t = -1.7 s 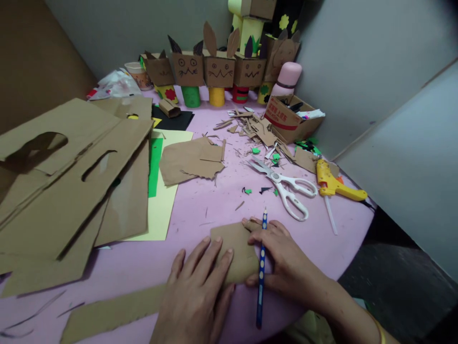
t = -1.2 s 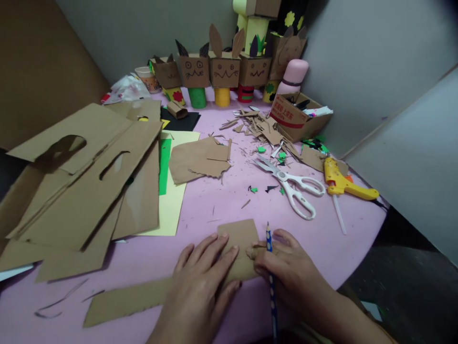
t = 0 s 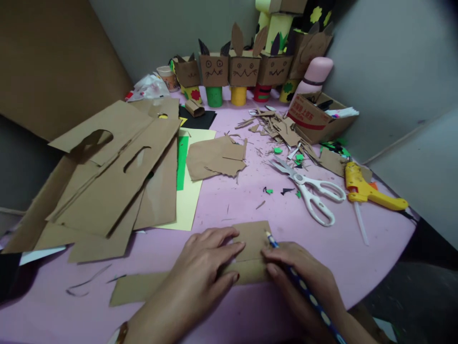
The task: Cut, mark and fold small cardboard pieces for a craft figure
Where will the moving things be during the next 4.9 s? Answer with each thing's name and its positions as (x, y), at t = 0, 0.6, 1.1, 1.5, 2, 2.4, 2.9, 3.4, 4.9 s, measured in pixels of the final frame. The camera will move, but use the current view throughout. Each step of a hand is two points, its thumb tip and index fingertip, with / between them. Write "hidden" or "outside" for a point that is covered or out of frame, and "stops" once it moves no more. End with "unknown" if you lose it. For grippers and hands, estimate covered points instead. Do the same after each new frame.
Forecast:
blue dotted pencil: (305, 290) (282, 280) (282, 280) (282, 278) (283, 277) (282, 276) (301, 280) (302, 290) (302, 293)
left hand: (231, 267)/(247, 246) (228, 265)/(246, 244) (237, 269)/(251, 243) (236, 270)/(251, 244) (235, 267)/(252, 243) (235, 267)/(255, 245) (237, 268)/(259, 255) (238, 270)/(256, 253) (250, 275)/(264, 261)
right hand: (273, 268)/(264, 258) (285, 270)/(270, 247) (286, 263)/(270, 247) (288, 263)/(271, 246) (286, 269)/(272, 245) (286, 267)/(272, 243) (295, 267)/(291, 259) (295, 274)/(284, 267) (300, 279)/(287, 273)

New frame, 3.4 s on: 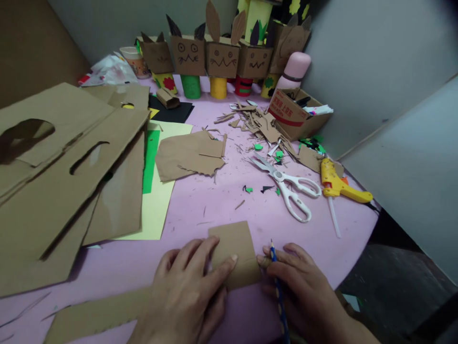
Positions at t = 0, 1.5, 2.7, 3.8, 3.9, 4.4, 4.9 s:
blue dotted pencil: (280, 296) (279, 300) (265, 307) (267, 315) (268, 314) (265, 326) (254, 323)
long cardboard strip: (157, 302) (154, 304) (153, 311) (164, 311) (163, 312) (166, 314) (166, 314)
left hand: (214, 282)/(235, 260) (228, 285)/(243, 267) (233, 276)/(245, 276) (236, 270)/(236, 257) (235, 271)/(235, 259) (232, 266)/(236, 259) (230, 263)/(234, 259)
right hand: (274, 278)/(262, 273) (278, 284)/(265, 281) (265, 276)/(253, 280) (266, 282)/(253, 281) (262, 288)/(255, 281) (233, 299)/(230, 317) (228, 291)/(225, 304)

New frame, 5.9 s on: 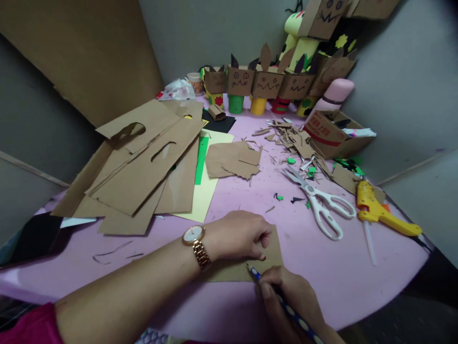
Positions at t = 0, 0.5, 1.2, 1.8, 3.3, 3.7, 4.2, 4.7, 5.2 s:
blue dotted pencil: (286, 307) (319, 315) (304, 312) (293, 306) (342, 306) (347, 310) (365, 287) (296, 242) (293, 244)
small cardboard square: (263, 241) (261, 242) (261, 242) (261, 242) (263, 240) (265, 226) (280, 232) (266, 239) (262, 238)
long cardboard strip: (214, 270) (214, 270) (204, 273) (204, 271) (208, 269) (208, 269) (208, 269) (207, 266) (202, 267)
left hand: (264, 258)/(264, 250) (264, 244)/(271, 246) (237, 272)/(243, 259) (240, 278)/(238, 267) (257, 242)/(255, 228) (259, 222)/(258, 212) (276, 250)/(259, 222) (248, 269)/(256, 240) (247, 270)/(255, 239)
right hand: (267, 280)/(260, 293) (299, 287)/(290, 293) (262, 277)/(258, 287) (259, 276)/(252, 285) (311, 269)/(303, 266) (317, 271)/(309, 261) (297, 238)/(292, 228) (269, 224)/(261, 225) (269, 226)/(264, 226)

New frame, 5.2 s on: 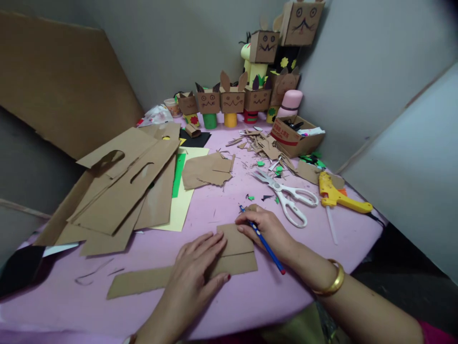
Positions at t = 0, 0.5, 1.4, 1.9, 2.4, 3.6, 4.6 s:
blue dotted pencil: (262, 239) (267, 246) (269, 244) (274, 242) (275, 241) (273, 248) (273, 258)
left hand: (222, 270)/(227, 240) (224, 270)/(230, 244) (223, 269)/(238, 257) (224, 269)/(239, 258) (226, 270)/(237, 251) stops
right hand: (241, 227)/(235, 227) (243, 243)/(235, 230) (246, 240)/(237, 229) (254, 249)/(240, 227) (258, 245)/(241, 226) (260, 246)/(241, 223) (262, 249)/(254, 220)

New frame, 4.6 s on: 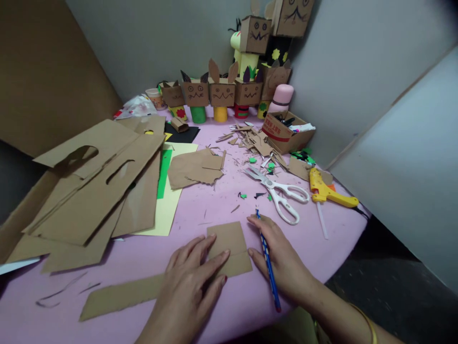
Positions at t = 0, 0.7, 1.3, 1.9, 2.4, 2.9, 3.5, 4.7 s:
blue dotted pencil: (268, 260) (258, 273) (260, 275) (262, 276) (262, 274) stops
left hand: (219, 274)/(229, 254) (219, 275)/(230, 254) (206, 282)/(219, 244) (199, 280)/(196, 272) (201, 278)/(196, 275) (207, 279)/(215, 250) (214, 280)/(221, 248) (212, 281)/(221, 249)
right hand: (256, 250)/(247, 221) (238, 276)/(227, 244) (241, 272)/(228, 249) (243, 270)/(229, 248) (243, 271)/(231, 249) (242, 270)/(230, 248) (241, 271)/(229, 248) (239, 275)/(229, 244)

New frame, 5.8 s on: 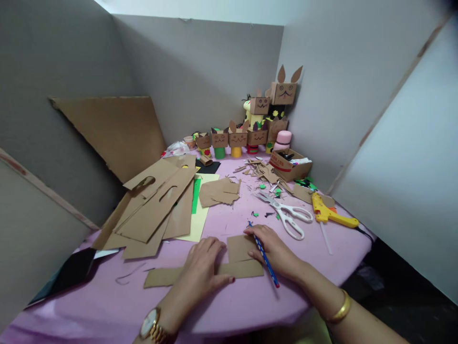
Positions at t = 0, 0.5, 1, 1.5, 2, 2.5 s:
blue dotted pencil: (264, 254) (270, 242) (261, 226) (250, 228) (252, 231) (244, 239)
small cardboard square: (242, 248) (246, 244) (240, 210) (228, 194) (221, 194) (222, 194)
long cardboard strip: (204, 273) (200, 272) (192, 258) stops
left hand: (231, 279)/(228, 253) (228, 278)/(222, 269) (238, 223)/(240, 217) (222, 190)/(223, 190) (215, 191)/(212, 194) (216, 193)/(209, 198)
right hand: (253, 254)/(244, 235) (257, 243)/(255, 231) (248, 212)/(255, 205) (255, 227)/(243, 222) (256, 223)/(245, 221) (254, 227)/(246, 222)

